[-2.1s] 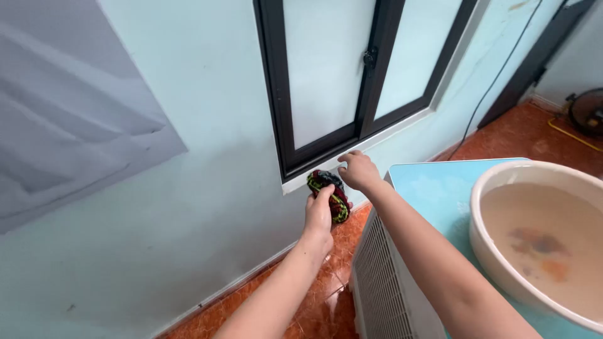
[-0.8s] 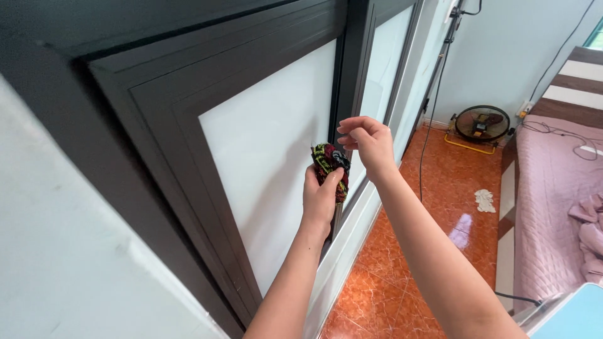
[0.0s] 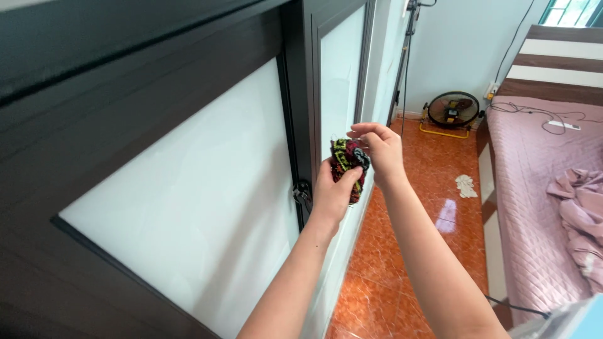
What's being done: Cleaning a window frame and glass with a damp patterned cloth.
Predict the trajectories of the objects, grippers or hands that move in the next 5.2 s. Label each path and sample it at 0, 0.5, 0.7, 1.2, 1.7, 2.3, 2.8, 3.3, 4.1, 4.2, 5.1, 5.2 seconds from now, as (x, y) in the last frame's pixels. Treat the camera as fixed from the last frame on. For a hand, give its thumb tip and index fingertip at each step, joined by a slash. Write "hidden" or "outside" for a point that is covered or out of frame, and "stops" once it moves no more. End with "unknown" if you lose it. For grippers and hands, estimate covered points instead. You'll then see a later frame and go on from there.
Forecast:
multicolored patterned cloth: (350, 166) (373, 109) (370, 75) (371, 74) (396, 67) (398, 63) (394, 77) (386, 74) (394, 66) (393, 66) (395, 73) (396, 72)
left hand: (358, 169)/(348, 159) (383, 112)/(368, 106) (383, 78)/(360, 74) (375, 69)/(354, 68) (396, 48)/(385, 56) (397, 55)/(395, 61) (365, 70)/(368, 71) (375, 53)/(370, 54) (370, 53)/(362, 59) (365, 54)/(359, 61) (363, 73)/(356, 78) (365, 66)/(358, 75)
right hand: (365, 137)/(354, 128) (390, 65)/(379, 62) (388, 49)/(370, 59) (386, 63)/(379, 59) (392, 46)/(386, 45) (400, 52)/(396, 62) (392, 39)/(393, 43) (384, 53)/(370, 65) (406, 34)/(405, 27) (407, 33)/(406, 24) (403, 29)/(397, 33) (403, 47)/(393, 44)

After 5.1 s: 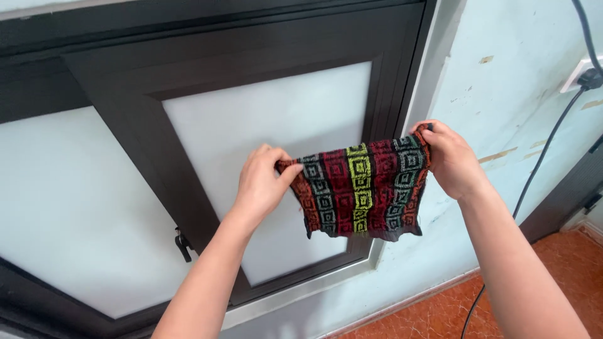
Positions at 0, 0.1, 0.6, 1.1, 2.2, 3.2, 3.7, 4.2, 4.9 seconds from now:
multicolored patterned cloth: (361, 189) (357, 190) (331, 208) (307, 207) outside outside outside outside outside
left hand: (298, 167)/(287, 168) (295, 161)/(282, 167) (321, 155)/(337, 166) (310, 242)/(319, 211) (33, 163)/outside outside outside (50, 149)/outside (3, 250)/outside
right hand: (427, 131)/(415, 132) (404, 159)/(396, 145) (327, 172)/(335, 160) (307, 152)/(291, 142) (108, 192)/(58, 171) (50, 152)/(9, 127) (60, 148)/(32, 133) (46, 169)/(16, 139) (47, 191)/(41, 150)

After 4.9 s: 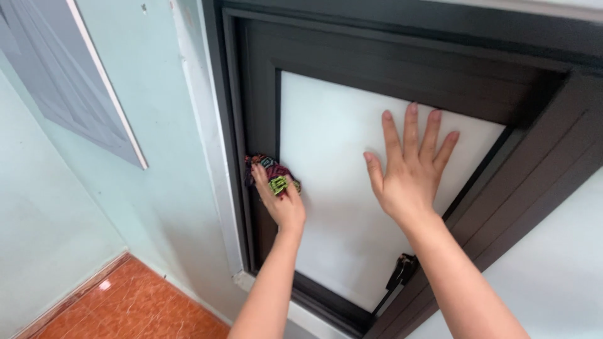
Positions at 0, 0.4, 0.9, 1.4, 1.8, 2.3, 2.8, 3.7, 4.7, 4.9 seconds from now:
multicolored patterned cloth: (273, 177) (276, 88) (234, 16) (229, 51) (373, 46) (463, 71) (539, 69) (450, 44) (253, 149) (266, 65)
left hand: (290, 169)/(259, 155) (306, 90)/(261, 61) (262, 29)/outside (256, 48)/(210, 31) (410, 71)/(370, 10) (436, 100)/(491, 35) (580, 96)/(530, 35) (492, 44)/outside (271, 160)/(241, 133) (287, 80)/(252, 34)
right hand: (367, 155)/(388, 115) (367, 153)/(384, 118) (351, 131)/(352, 100) (349, 134)/(352, 103) (341, 142)/(362, 114) (357, 149)/(352, 136) (401, 195)/(397, 173) (392, 182)/(395, 153) (371, 162)/(364, 152) (370, 164)/(362, 157)

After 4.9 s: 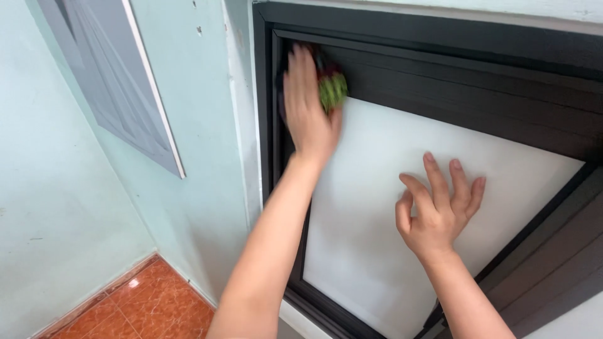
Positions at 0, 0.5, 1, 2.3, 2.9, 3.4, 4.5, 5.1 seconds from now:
multicolored patterned cloth: (316, 85) (303, 179) (306, 142) (261, 88) (276, 194) (272, 79) (326, 170) (357, 136)
left hand: (333, 99)/(306, 55) (316, 184)/(289, 160) (322, 146)/(293, 122) (288, 94)/(250, 72) (297, 200)/(268, 179) (302, 87)/(264, 56) (346, 177)/(324, 151) (382, 143)/(357, 114)
right hand: (412, 191)/(404, 182) (409, 195)/(400, 192) (404, 194)/(395, 192) (379, 196)/(370, 193) (353, 195)/(344, 195) (350, 198)/(342, 198) (391, 236)/(379, 224) (426, 252)/(418, 238)

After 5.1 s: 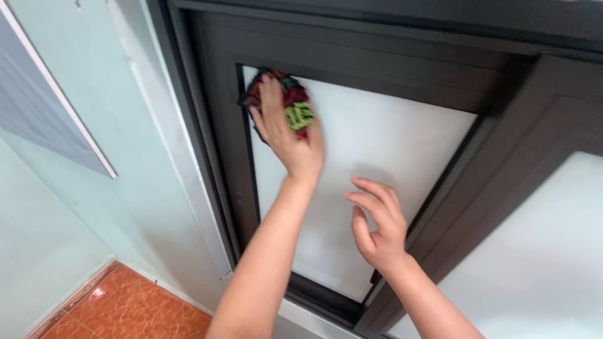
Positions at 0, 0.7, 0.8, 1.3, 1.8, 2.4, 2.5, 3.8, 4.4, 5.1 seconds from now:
multicolored patterned cloth: (280, 104) (425, 152) (416, 163) (376, 193) (330, 187) (359, 127) (323, 137) (258, 146) (268, 130) (389, 194)
left hand: (307, 107)/(275, 80) (458, 185)/(449, 132) (443, 195)/(439, 149) (403, 204)/(388, 173) (356, 184)/(321, 166) (393, 143)/(361, 104) (352, 144)/(318, 117) (278, 142)/(248, 128) (288, 124)/(252, 111) (402, 217)/(415, 183)
right hand: (360, 207)/(349, 196) (454, 232)/(448, 223) (445, 230)/(437, 221) (437, 223)/(431, 213) (434, 227)/(420, 223) (394, 233)/(382, 229) (388, 233)/(376, 231) (336, 225)/(325, 221) (336, 225)/(327, 221) (416, 231)/(433, 215)

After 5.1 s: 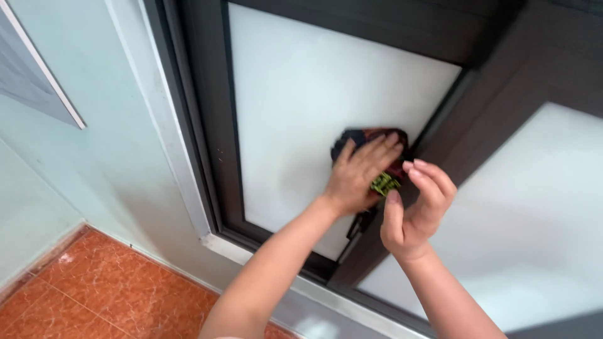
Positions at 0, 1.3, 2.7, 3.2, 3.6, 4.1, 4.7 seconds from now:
multicolored patterned cloth: (372, 159) (389, 143) (314, 198) (289, 189) (300, 167) (259, 185) (305, 139)
left hand: (382, 183)/(397, 147) (402, 170)/(421, 144) (343, 210)/(318, 184) (309, 185)/(278, 180) (329, 173)/(294, 158) (268, 176)/(256, 188) (336, 155)/(310, 127)
right hand: (396, 191)/(414, 173) (415, 202)/(430, 188) (360, 201)/(358, 188) (357, 202)/(345, 196) (344, 199)/(336, 193) (351, 200)/(337, 198) (344, 201)/(333, 199)

